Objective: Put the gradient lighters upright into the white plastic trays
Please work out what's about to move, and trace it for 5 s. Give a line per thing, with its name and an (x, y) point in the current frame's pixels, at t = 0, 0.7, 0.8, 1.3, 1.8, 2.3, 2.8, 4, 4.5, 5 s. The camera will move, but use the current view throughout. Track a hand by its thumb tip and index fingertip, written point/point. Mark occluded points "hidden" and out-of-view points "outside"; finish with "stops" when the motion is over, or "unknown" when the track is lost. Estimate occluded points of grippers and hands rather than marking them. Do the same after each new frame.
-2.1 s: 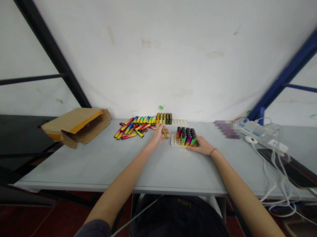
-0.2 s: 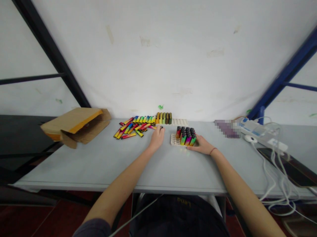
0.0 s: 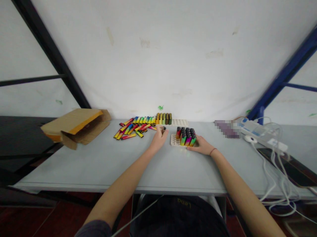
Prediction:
red-yellow gradient lighter: (163, 130) (175, 136) (175, 135) (178, 135) stops
red-yellow gradient lighter: (129, 136) (129, 136) (129, 136) (129, 136) (134, 141) (139, 145) (161, 139) (159, 130) (162, 134) (161, 130)
left hand: (167, 130)/(164, 129) (178, 137)/(179, 133) (177, 136)/(178, 131) (165, 130)/(167, 127) (134, 134)/(133, 137) (141, 145)/(139, 142) (159, 144)/(163, 141) (164, 127)/(162, 127) (162, 125)/(163, 128) (164, 129)/(163, 133)

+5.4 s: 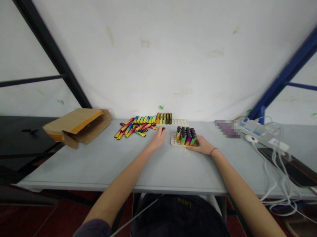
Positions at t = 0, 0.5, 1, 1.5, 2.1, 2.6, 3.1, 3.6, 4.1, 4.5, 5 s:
red-yellow gradient lighter: (163, 129) (163, 131) (164, 130) (165, 131) (176, 136) (178, 137) stops
red-yellow gradient lighter: hidden hidden hidden hidden hidden hidden hidden hidden (148, 120) (156, 123) (156, 133)
left hand: (165, 130)/(165, 132) (166, 130)/(166, 133) (165, 130)/(166, 129) (169, 129)/(168, 128) (178, 137)/(181, 133) (180, 138)/(181, 134) (173, 134)/(176, 128) (145, 127)/(142, 125) (146, 123)/(147, 123) (151, 117)/(152, 122) (159, 122)/(157, 126)

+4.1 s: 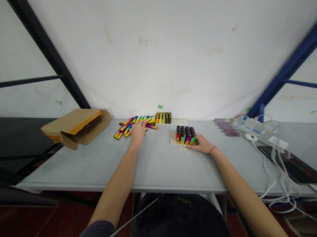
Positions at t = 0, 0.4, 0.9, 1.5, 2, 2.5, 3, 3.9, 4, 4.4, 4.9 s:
red-yellow gradient lighter: (147, 120) (155, 123) (155, 132) (157, 127) (155, 127) (157, 128) (158, 129) (163, 128) (164, 128) (171, 134) (177, 137)
left hand: (145, 123)/(146, 123) (150, 117)/(151, 121) (158, 122)/(156, 125) (163, 125)/(160, 128) (161, 124)/(157, 129) (159, 127)/(159, 129) (161, 127)/(160, 132) (167, 127)/(166, 130) (168, 127)/(168, 128) (174, 133)/(174, 132) (179, 139)/(177, 134)

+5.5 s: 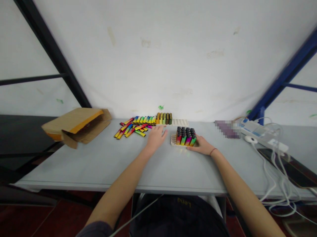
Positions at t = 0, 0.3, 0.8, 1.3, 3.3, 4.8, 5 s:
green-yellow gradient lighter: (141, 133) (143, 135) (146, 138) (150, 139) hidden (172, 133) (173, 133)
left hand: (166, 132)/(166, 128) (146, 133)/(143, 134) (147, 134)/(142, 135) (153, 140)/(150, 140) unknown

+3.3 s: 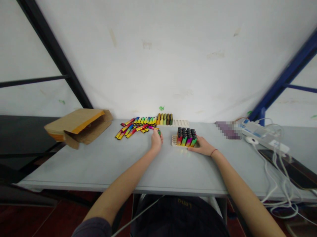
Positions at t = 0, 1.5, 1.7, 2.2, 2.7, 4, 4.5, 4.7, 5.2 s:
purple-yellow gradient lighter: (153, 128) (153, 128) (153, 128) (153, 128) (157, 129) (164, 131) (162, 134) (160, 133) (160, 133)

